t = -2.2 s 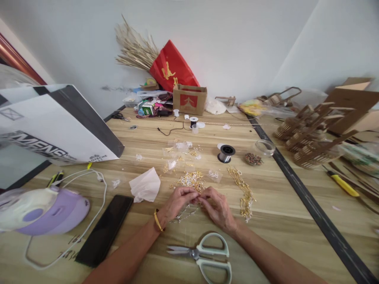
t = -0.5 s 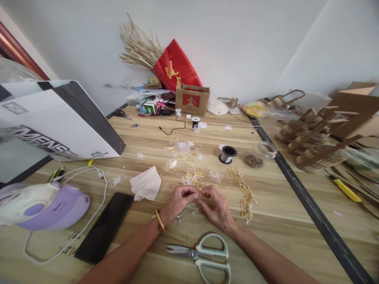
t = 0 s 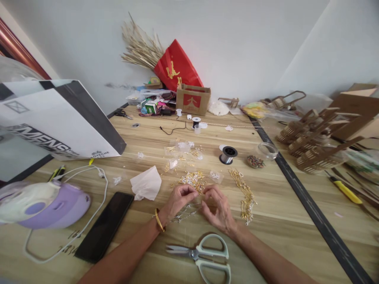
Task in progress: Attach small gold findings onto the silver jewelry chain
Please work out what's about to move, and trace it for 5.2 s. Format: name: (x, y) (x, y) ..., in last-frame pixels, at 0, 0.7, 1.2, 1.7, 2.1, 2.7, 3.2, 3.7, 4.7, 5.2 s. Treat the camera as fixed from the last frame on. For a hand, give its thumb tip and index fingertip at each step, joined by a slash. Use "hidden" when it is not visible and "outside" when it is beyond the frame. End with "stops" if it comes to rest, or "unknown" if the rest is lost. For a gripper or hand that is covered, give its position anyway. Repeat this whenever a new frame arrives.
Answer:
left hand: (200, 195)/(198, 198) (199, 195)/(198, 199) (198, 196)/(198, 199) (198, 195)/(198, 197) (198, 187)/(199, 189) (208, 180)/(207, 183) (206, 180)/(207, 183) (204, 180)/(204, 181) (198, 199)/(196, 197) (198, 200)/(196, 197)
right hand: (203, 202)/(205, 202) (202, 199)/(199, 200) (202, 198)/(198, 199) (204, 197)/(202, 199) (217, 181)/(217, 185) (217, 181)/(216, 185) (217, 182)/(216, 185) (212, 188)/(210, 190) (203, 202)/(198, 200) (203, 202)/(198, 200)

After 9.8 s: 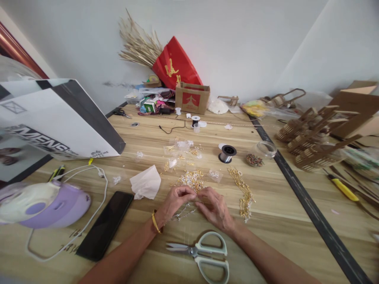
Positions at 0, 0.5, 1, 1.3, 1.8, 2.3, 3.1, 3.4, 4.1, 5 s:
silver beaded jewelry chain: (187, 208) (187, 209) (188, 209) (187, 209) (181, 215) stops
left hand: (197, 197)/(197, 198) (197, 197)/(197, 199) (195, 196)/(195, 198) (193, 192)/(192, 195) (184, 180)/(187, 181) (183, 180)/(185, 181) (194, 186)/(199, 187) (190, 186)/(194, 187) (190, 182)/(190, 185) (187, 179)/(190, 181)
right hand: (197, 204)/(196, 197) (199, 200)/(197, 200) stops

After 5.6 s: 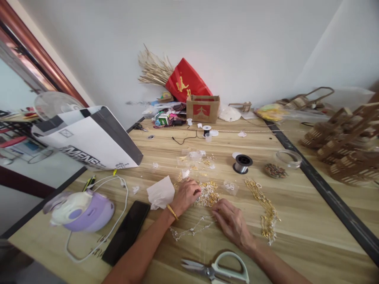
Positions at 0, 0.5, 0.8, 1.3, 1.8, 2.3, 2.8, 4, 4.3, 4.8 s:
left hand: (200, 191)/(201, 195) (198, 190)/(200, 192) (198, 190)/(202, 190) (199, 191)/(200, 194) (200, 187)/(202, 190) (201, 187)/(203, 190) (202, 188)/(204, 192) (200, 189)/(202, 191) (201, 190)/(204, 187) (202, 190)/(203, 188)

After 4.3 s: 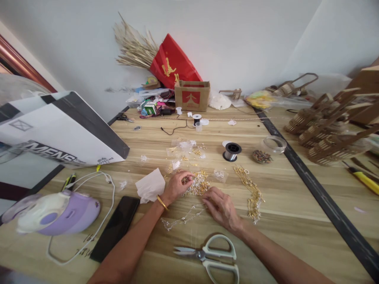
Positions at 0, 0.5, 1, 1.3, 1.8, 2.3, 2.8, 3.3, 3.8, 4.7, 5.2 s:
silver beaded jewelry chain: (183, 219) (183, 219) (184, 221) (183, 221) (183, 221) (183, 221) (188, 216) (192, 212) stops
left hand: (191, 180)/(195, 177) (193, 181)/(194, 178) (182, 171)/(182, 169) (176, 166)/(176, 164) (154, 163)/(156, 150) (168, 168)/(166, 167) (199, 191)/(197, 191) (200, 197)/(200, 193) (202, 199)/(201, 196) stops

